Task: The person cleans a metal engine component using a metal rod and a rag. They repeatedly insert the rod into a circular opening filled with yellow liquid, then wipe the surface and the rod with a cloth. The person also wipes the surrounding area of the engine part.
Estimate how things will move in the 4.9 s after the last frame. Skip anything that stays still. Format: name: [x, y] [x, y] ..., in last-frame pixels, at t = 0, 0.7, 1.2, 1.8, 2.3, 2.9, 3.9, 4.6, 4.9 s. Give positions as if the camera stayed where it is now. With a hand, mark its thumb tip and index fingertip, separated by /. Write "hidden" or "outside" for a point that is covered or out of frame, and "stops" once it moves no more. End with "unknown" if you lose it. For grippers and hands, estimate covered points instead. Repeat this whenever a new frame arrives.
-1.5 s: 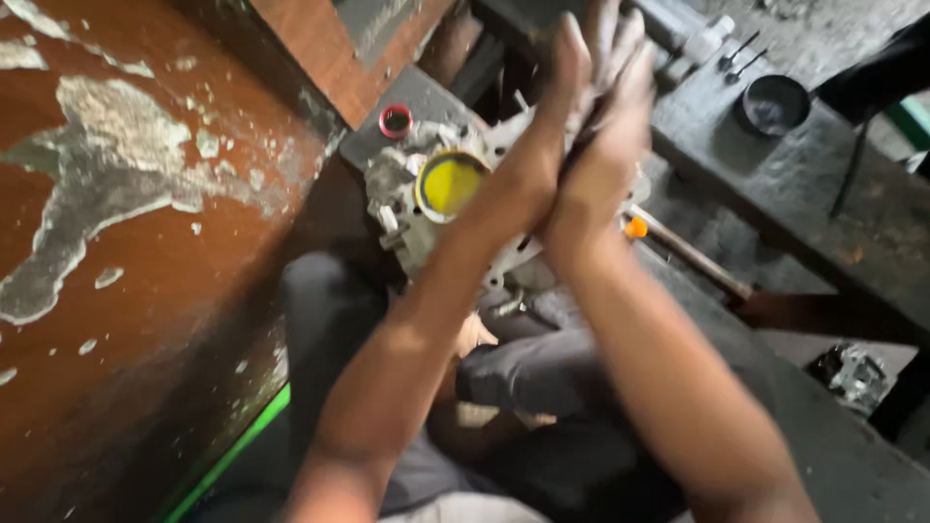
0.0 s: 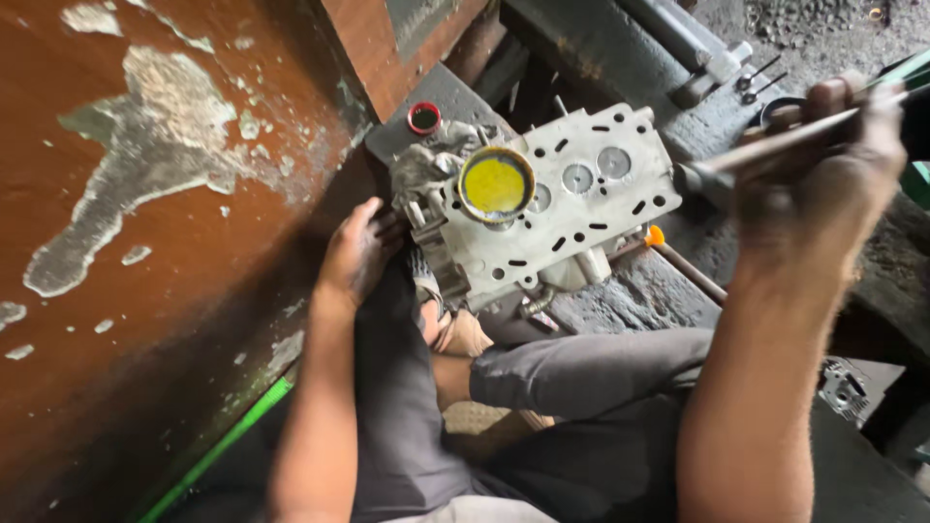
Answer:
metal rod with round suction tip: [777, 145] [780, 171] [889, 185] outside [672, 306] [620, 299] stops
dirty grey rag: [424, 164] [406, 178] [353, 303] [535, 360] [500, 365] [490, 372] [748, 249] [623, 117] [587, 175]
left hand: [370, 203]/[390, 199] [338, 208]/[360, 209] [275, 325]/[310, 322] [522, 346]/[509, 361] [501, 341]/[492, 362] [492, 396]/[504, 372] [463, 292]/[452, 291] [482, 279]/[461, 284] [483, 283]/[464, 283]
right hand: [888, 103]/[842, 94] [875, 111]/[832, 110] [913, 117]/[861, 110] [774, 132]/[716, 175] [685, 247]/[706, 243] [687, 239]/[687, 254] [917, 218]/[801, 183] [588, 142]/[605, 111] [568, 212]/[572, 188]

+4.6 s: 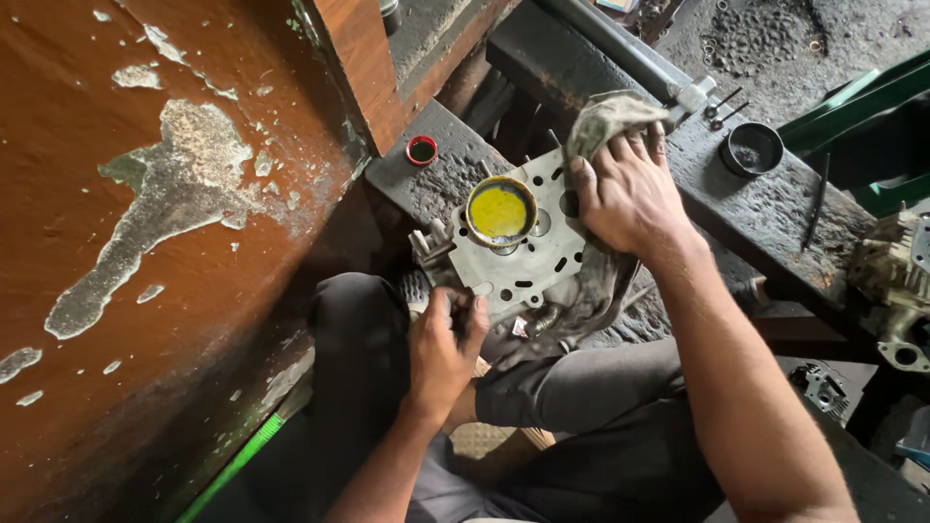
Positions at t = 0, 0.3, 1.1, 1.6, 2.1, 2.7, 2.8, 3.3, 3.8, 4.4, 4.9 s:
dirty grey rag: [607, 145] [579, 199] [617, 123] [582, 149] [615, 182] [634, 183] [616, 164] [591, 169] [591, 170] [744, 200] [586, 240]
right hand: [578, 169]/[591, 140] [564, 235]/[565, 211] [587, 176]/[591, 155] [595, 187]/[592, 149] [649, 189]/[647, 186] [623, 222]/[619, 201] [618, 226]/[610, 210] [594, 237]/[586, 222] [590, 250]/[579, 229] [813, 167]/[791, 150] [607, 274]/[590, 227]

